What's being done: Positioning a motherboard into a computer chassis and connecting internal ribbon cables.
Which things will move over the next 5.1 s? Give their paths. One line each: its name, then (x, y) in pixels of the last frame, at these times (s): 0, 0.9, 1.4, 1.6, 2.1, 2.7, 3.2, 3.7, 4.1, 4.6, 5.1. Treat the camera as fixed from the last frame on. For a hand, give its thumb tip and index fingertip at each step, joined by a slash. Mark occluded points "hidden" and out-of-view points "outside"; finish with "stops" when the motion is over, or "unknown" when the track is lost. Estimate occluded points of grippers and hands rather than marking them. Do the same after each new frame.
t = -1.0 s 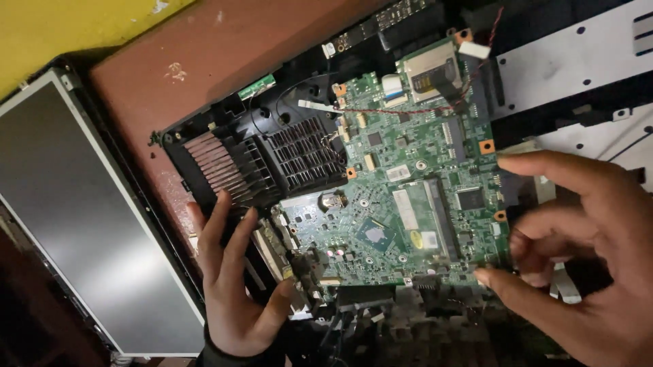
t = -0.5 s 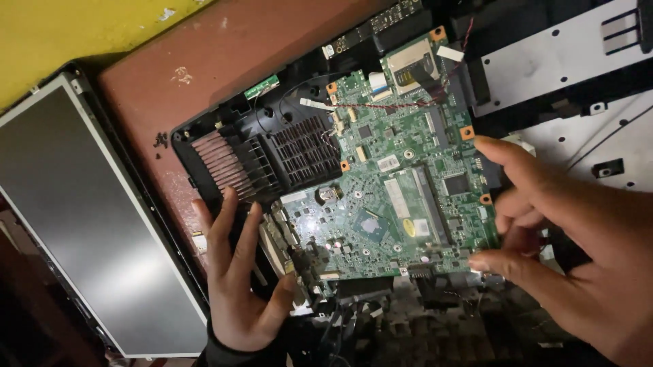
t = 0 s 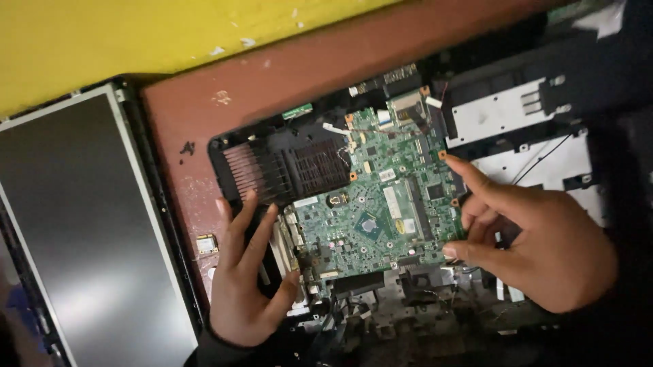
green motherboard: (388, 189) (380, 200) (381, 202) (380, 201) (379, 197) (375, 193) (382, 203) (384, 205) (377, 204) (374, 198) (375, 195)
black computer chassis: (439, 202) (439, 202) (439, 202) (439, 202) (425, 201) (418, 199) (422, 206) (419, 208) (412, 210) (411, 206) (411, 204)
left hand: (296, 267)/(272, 211) (397, 210)/(347, 132) (399, 214)/(347, 136) (399, 213)/(346, 134) (395, 205)/(343, 127) (389, 200)/(338, 131) (392, 204)/(343, 134) (384, 204)/(347, 135) (385, 207)/(355, 132) (380, 202)/(352, 127) (381, 200)/(345, 123)
right hand: (453, 247)/(447, 153) (443, 249)/(436, 165) (447, 231)/(439, 167) (444, 236)/(434, 165) (436, 221)/(429, 153) (433, 202)/(422, 143) (439, 188)/(420, 154) (405, 135)/(393, 73) (427, 159)/(408, 77) (421, 158)/(413, 78) (422, 158)/(414, 77)

